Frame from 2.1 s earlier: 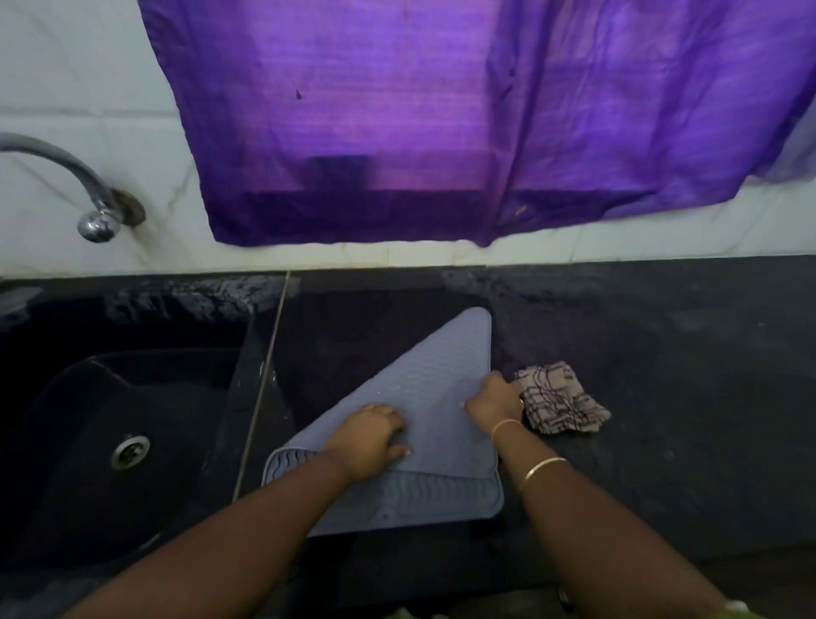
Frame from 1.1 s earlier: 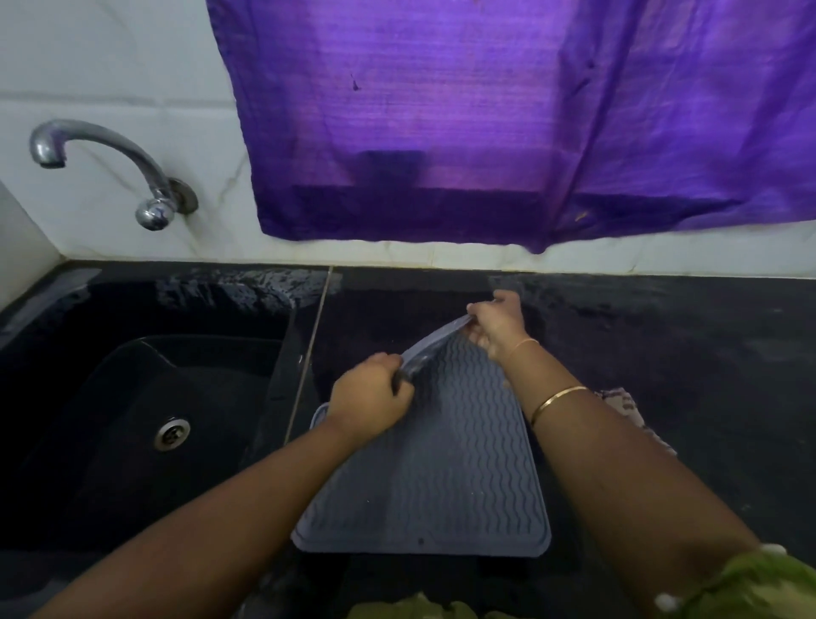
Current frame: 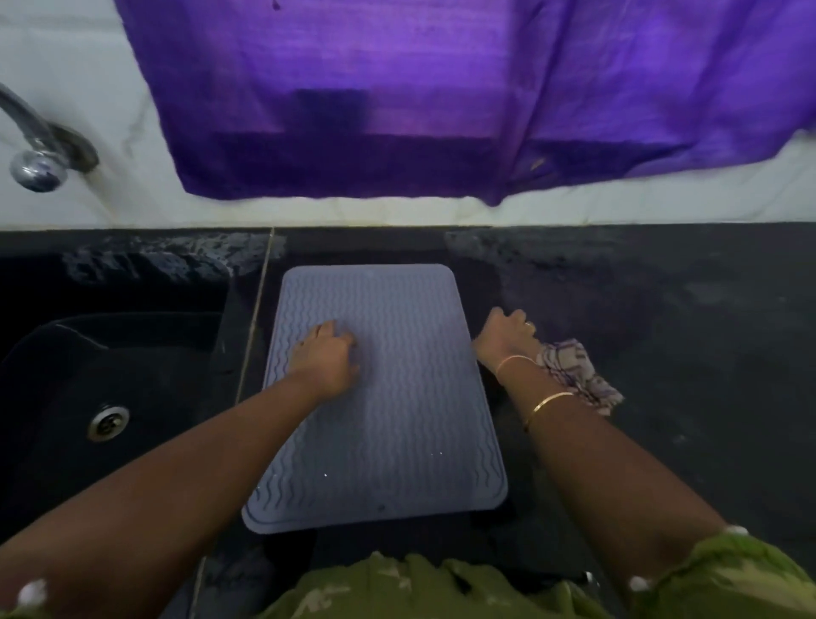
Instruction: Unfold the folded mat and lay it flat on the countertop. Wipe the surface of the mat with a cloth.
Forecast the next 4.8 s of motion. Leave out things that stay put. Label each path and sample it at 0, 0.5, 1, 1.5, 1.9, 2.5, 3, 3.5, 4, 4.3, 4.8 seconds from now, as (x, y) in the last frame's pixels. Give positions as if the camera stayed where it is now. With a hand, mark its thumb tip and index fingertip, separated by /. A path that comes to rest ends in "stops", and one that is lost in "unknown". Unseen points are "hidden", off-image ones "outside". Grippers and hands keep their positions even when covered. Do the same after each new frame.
checked cloth: (578, 374) (589, 393) (393, 272) (302, 297) (291, 273) (288, 275) (283, 318) (274, 282) (265, 305) (278, 265) (265, 323)
left hand: (359, 359)/(353, 333) (364, 365)/(356, 352) (301, 417)/(292, 341) (301, 419)/(281, 341) (300, 419)/(287, 346) (298, 420)/(290, 348) (302, 417)/(293, 354) (300, 417)/(283, 339) (301, 418)/(283, 341) (300, 416)/(282, 339) (300, 417)/(285, 347)
right hand: (476, 337)/(494, 324) (540, 352)/(550, 342) (396, 278)/(387, 259) (314, 303)/(312, 282) (286, 283)/(302, 268) (310, 293)/(282, 280) (302, 344)/(271, 335) (299, 295)/(282, 279) (290, 306)/(279, 295) (314, 272)/(293, 260) (299, 324)/(273, 305)

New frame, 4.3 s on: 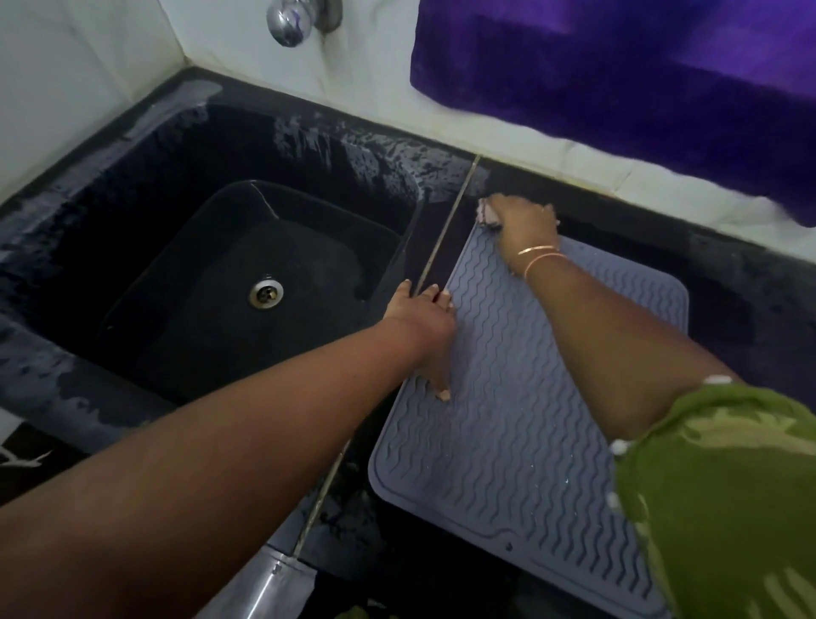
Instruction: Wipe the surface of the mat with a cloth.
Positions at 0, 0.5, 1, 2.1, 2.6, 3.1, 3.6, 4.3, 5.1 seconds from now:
checked cloth: (491, 213) (462, 279) (443, 334) (452, 360) (417, 439) (414, 442) (412, 422) (383, 486) (389, 488)
left hand: (447, 392)/(453, 294) (450, 396)/(455, 307) (407, 435)/(440, 338) (396, 335)/(443, 315) (424, 376)/(442, 315) (414, 384)/(444, 317) (416, 382)/(443, 315) (415, 387)/(443, 316) (413, 389)/(441, 319)
right hand: (513, 229)/(494, 206) (479, 287)/(459, 254) (454, 352)/(437, 321) (453, 390)/(442, 350) (428, 462)/(395, 431) (425, 465)/(390, 433) (419, 441)/(400, 412) (404, 511)/(393, 478) (405, 493)/(379, 452)

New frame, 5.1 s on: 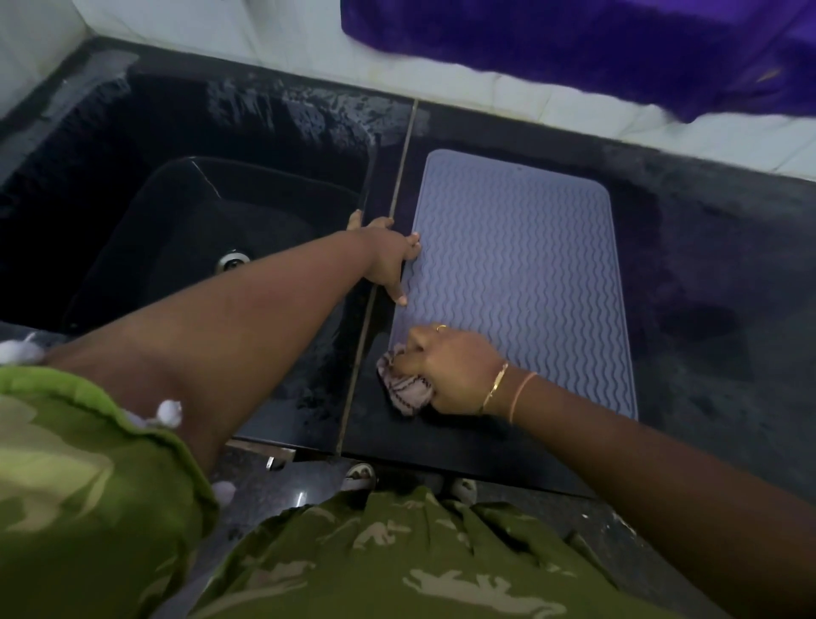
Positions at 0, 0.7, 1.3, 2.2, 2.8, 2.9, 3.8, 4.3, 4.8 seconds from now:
checked cloth: (405, 382) (423, 319) (448, 193) (436, 219) (441, 224) (438, 262) (427, 343) (409, 385) (423, 366)
left hand: (406, 303)/(416, 244) (405, 301)/(418, 237) (402, 305)/(429, 215) (401, 301)/(431, 223) (403, 299)/(434, 218) (404, 298)/(432, 214) (402, 300)/(432, 221) (403, 302)/(430, 236) (404, 302)/(431, 221)
right hand: (420, 381)/(390, 357) (433, 323)/(410, 298) (457, 195)/(455, 180) (457, 245)/(455, 224) (450, 232)/(438, 209) (451, 282)/(440, 259) (448, 360)/(440, 330) (432, 411)/(417, 375) (428, 376)/(416, 344)

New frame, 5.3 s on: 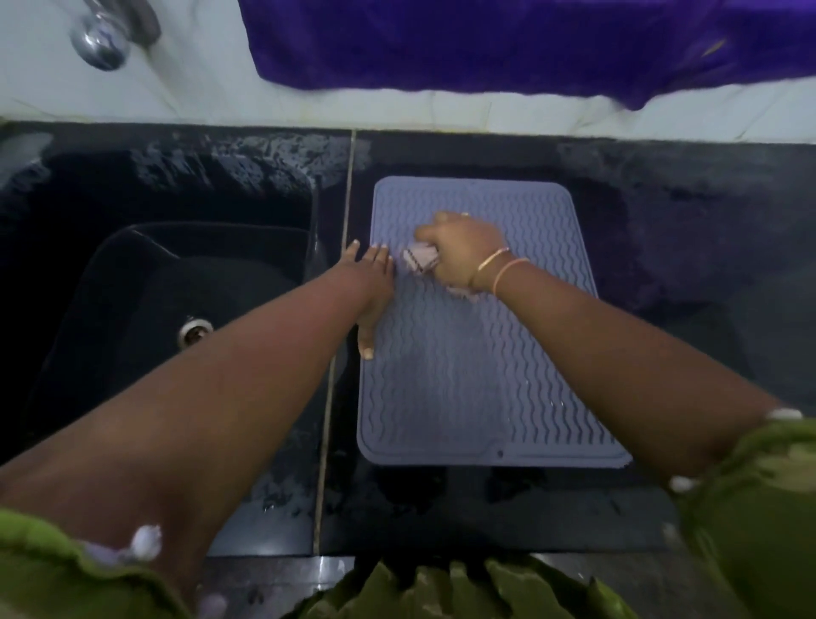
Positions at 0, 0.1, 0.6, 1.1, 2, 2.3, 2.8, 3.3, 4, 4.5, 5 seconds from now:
checked cloth: (425, 260) (432, 199) (427, 235) (419, 201) (421, 329) (421, 403) (425, 360) (454, 321) (430, 453) (431, 317) (449, 420)
left hand: (364, 357)/(389, 253) (363, 355)/(390, 251) (358, 349)/(388, 248) (359, 350)/(389, 245) (369, 352)/(389, 245) (366, 355)/(393, 256) (368, 354)/(399, 272) (383, 378)/(409, 285) (380, 378)/(402, 283) (381, 378)/(404, 280) (382, 380)/(402, 287)
right hand: (430, 262)/(422, 245) (440, 208)/(428, 185) (437, 245)/(422, 220) (433, 204)/(422, 184) (430, 331)/(414, 308) (440, 447)/(427, 409) (437, 359)/(418, 335) (447, 318)/(440, 301) (450, 465)/(428, 437) (456, 331)/(441, 307) (459, 428)/(436, 404)

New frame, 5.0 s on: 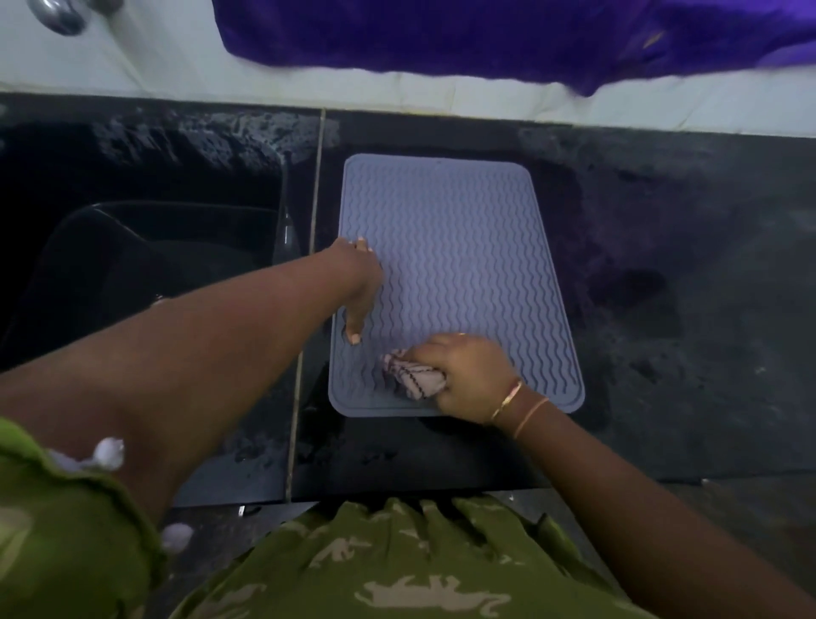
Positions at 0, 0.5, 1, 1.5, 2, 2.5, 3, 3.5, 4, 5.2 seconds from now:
checked cloth: (414, 375) (479, 183) (424, 171) (427, 198) (437, 225) (439, 228) (418, 284) (443, 281) (428, 382) (447, 282)
left hand: (351, 343)/(371, 258) (391, 323)/(401, 231) (390, 321)/(404, 234) (390, 320)/(406, 236) (392, 320)/(405, 229) (393, 321)/(401, 227) (395, 319)/(401, 231) (395, 320)/(403, 232) (396, 322)/(395, 230) (393, 324)/(397, 229)
right hand: (423, 382)/(402, 361) (468, 164)/(473, 145) (430, 183)/(427, 168) (440, 198)/(433, 178) (446, 236)/(428, 220) (446, 233)/(435, 212) (425, 287)/(414, 261) (444, 282)/(437, 278) (439, 399)/(433, 374) (446, 281)/(437, 260)

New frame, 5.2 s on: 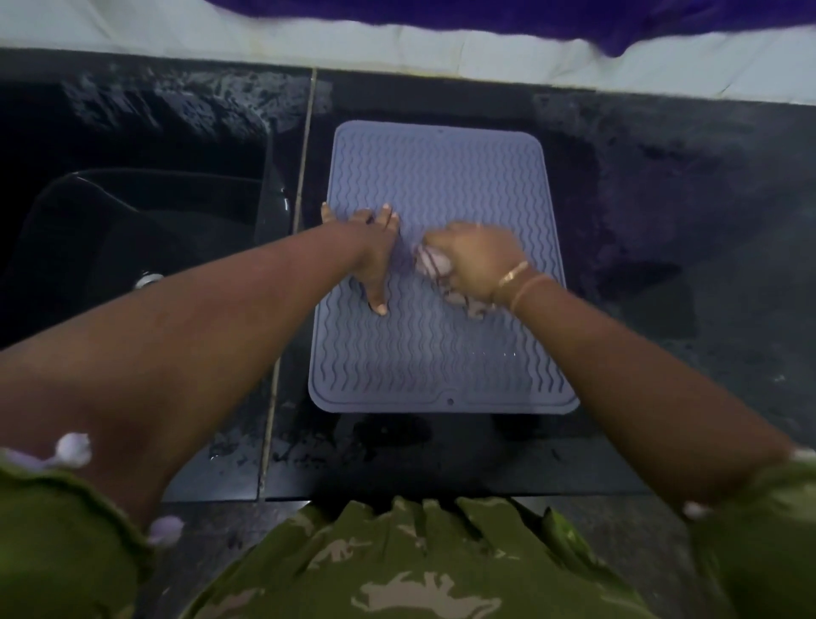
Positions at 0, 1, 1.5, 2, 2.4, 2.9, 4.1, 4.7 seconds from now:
checked cloth: (441, 272) (516, 275) (474, 161) (454, 159) (451, 171) (427, 125) (457, 185) (447, 148)
left hand: (380, 316)/(389, 211) (374, 314)/(421, 211) (379, 310)/(416, 203) stops
right hand: (439, 271)/(431, 247) (542, 264)/(508, 238) (475, 120)/(502, 120) (439, 163)/(470, 122) (437, 177)/(470, 146) (420, 137)/(439, 114) (457, 206)/(466, 172) (450, 164)/(458, 134)

